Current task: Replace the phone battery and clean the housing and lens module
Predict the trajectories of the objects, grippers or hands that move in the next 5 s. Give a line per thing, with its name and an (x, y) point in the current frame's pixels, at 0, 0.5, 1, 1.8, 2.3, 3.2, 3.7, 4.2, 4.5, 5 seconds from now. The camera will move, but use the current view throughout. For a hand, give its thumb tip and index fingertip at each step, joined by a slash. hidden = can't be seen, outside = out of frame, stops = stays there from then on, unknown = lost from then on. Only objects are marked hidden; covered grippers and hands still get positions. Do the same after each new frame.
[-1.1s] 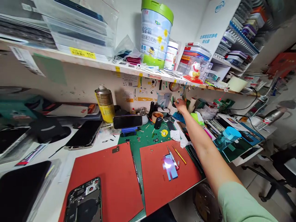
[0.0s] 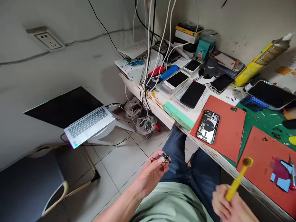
small black camera lens module: (166, 158) (169, 172) (174, 162) (163, 151) (147, 153) (135, 150) (135, 149) (136, 149) (137, 148) (138, 150)
yellow toothbrush: (237, 182) (182, 157) (191, 153) (190, 153) (164, 154) (155, 147) (152, 150) (149, 154) (154, 152) (157, 153)
left hand: (164, 158)/(164, 156) (167, 172)/(170, 167) (167, 159)/(172, 162) (161, 154)/(163, 157) (143, 157)/(145, 162) (132, 154)/(133, 159) (133, 151)/(134, 157) (134, 151)/(136, 156) (134, 152)/(135, 157) (137, 150)/(137, 157)
right hand: (230, 185)/(226, 197) (173, 169)/(169, 171) (177, 161)/(176, 167) (192, 161)/(185, 160) (170, 164)/(166, 156) (161, 152)/(158, 148) (160, 152)/(157, 151) (157, 159)/(152, 154) (162, 158)/(157, 153) (165, 157)/(159, 151)

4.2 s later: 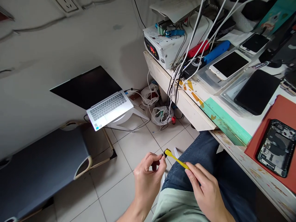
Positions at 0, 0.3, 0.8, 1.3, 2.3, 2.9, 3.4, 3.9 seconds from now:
small black camera lens module: (165, 154) (165, 153) (166, 155) (168, 157) (170, 157) (172, 156) stops
yellow toothbrush: (179, 162) (185, 161) (187, 162) (190, 161) (198, 154) (194, 154) (189, 158) (191, 159)
left hand: (163, 157)/(164, 164) (162, 157)/(163, 164) (166, 156)/(164, 163) (167, 156)/(160, 167) (170, 155)/(160, 166) (167, 160)/(170, 165) stops
right hand: (190, 172)/(183, 164) (196, 171)/(189, 164) (199, 170)/(192, 161) (202, 169)/(196, 159) (206, 167)/(201, 158) (203, 169)/(197, 157) (205, 169)/(198, 159) (207, 169)/(200, 158)

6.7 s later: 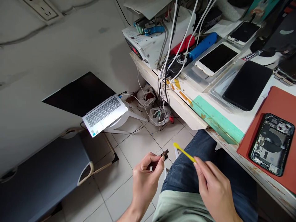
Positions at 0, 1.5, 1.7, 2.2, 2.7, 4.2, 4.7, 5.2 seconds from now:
small black camera lens module: (165, 155) (166, 154) (166, 154) (168, 155) (167, 153) (170, 157) (171, 154) (171, 153)
yellow toothbrush: (187, 155) (181, 161) (190, 160) (188, 160) (185, 157) (188, 161) (188, 161) (196, 156)
left hand: (163, 157)/(163, 165) (165, 156)/(163, 162) (166, 156)/(163, 163) (165, 154)/(162, 164) (167, 154)/(165, 161) (169, 156)/(163, 167) (168, 157)/(170, 163) (167, 157)/(169, 164)
right hand: (198, 169)/(193, 159) (200, 170)/(192, 160) (202, 169)/(195, 159) (200, 170)/(192, 163) (199, 170)/(191, 164) (208, 169)/(201, 158) (203, 170)/(195, 161) (205, 168)/(198, 159)

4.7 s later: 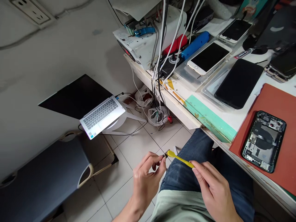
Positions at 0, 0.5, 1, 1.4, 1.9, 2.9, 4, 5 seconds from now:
yellow toothbrush: (182, 160) (190, 155) (189, 155) (188, 158) (183, 158) (192, 154) (190, 158) (193, 154)
left hand: (162, 158)/(164, 164) (161, 158)/(163, 164) (161, 158)/(163, 164) (162, 156)/(163, 163) (163, 154)/(163, 161) (163, 153)/(162, 162) (164, 152)/(162, 161) (167, 154)/(165, 162)
right hand: (197, 169)/(189, 160) (199, 167)/(192, 158) (199, 167)/(192, 159) (198, 168)/(190, 162) (197, 170)/(190, 162) (203, 167)/(197, 159) (202, 168)/(195, 158) (201, 169)/(197, 159)

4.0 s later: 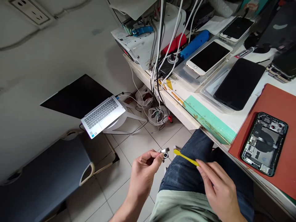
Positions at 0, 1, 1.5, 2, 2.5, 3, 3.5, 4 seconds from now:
small black camera lens module: (165, 154) (167, 155) (167, 155) (168, 154) (170, 153) stops
yellow toothbrush: (188, 159) (191, 155) (184, 161) (194, 157) (195, 162) (196, 158) (193, 162) (191, 159)
left hand: (162, 153)/(161, 161) (165, 155)/(164, 163) (165, 155)/(164, 163) (166, 154)/(164, 162) (167, 153)/(166, 163) (169, 155)/(168, 163) stops
right hand: (201, 169)/(194, 160) (200, 170)/(195, 160) (197, 175)/(192, 165) (200, 174)/(196, 165) (205, 180)/(201, 169) (205, 174)/(202, 165) (202, 179)/(198, 168) (200, 177)/(197, 166)

